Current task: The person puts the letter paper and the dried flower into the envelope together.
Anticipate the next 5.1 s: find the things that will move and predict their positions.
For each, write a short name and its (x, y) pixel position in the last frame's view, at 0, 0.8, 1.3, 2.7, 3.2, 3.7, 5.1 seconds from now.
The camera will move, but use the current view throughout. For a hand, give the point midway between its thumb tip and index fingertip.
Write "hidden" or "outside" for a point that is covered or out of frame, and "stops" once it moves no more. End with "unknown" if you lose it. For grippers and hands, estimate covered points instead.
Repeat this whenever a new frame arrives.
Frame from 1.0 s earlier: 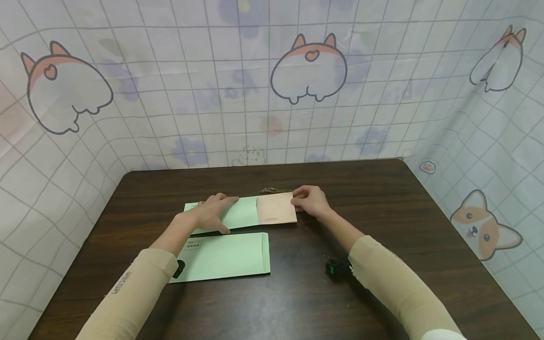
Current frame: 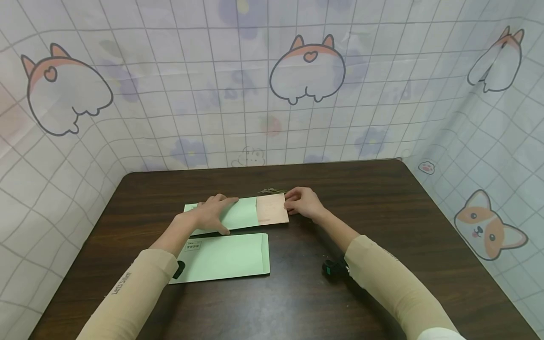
peach letter paper: (271, 209) (267, 210) (265, 210) (260, 212) hidden hidden hidden
right hand: (283, 200) (277, 201) (274, 199) (265, 199) (261, 200) (270, 202) (305, 189)

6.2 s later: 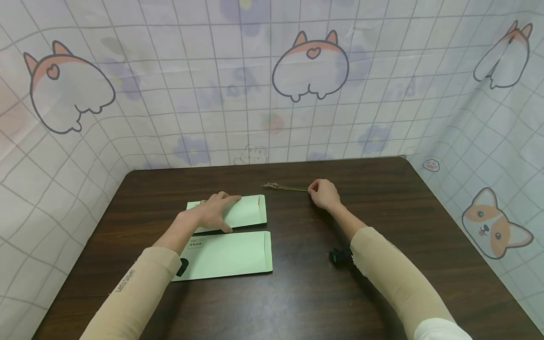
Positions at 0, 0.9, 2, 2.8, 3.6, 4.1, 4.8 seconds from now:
dried flower sprig: (285, 188) (285, 191) (279, 205) (268, 207) (266, 208) stops
right hand: (307, 189) (309, 194) (301, 201) (286, 202) (283, 204) (280, 205) (274, 205)

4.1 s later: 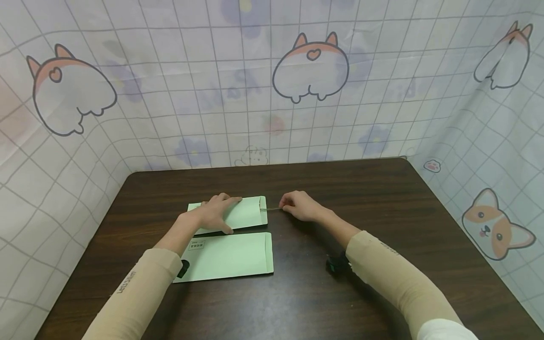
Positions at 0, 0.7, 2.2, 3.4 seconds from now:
right hand: (281, 206) (275, 206) (265, 205) unknown

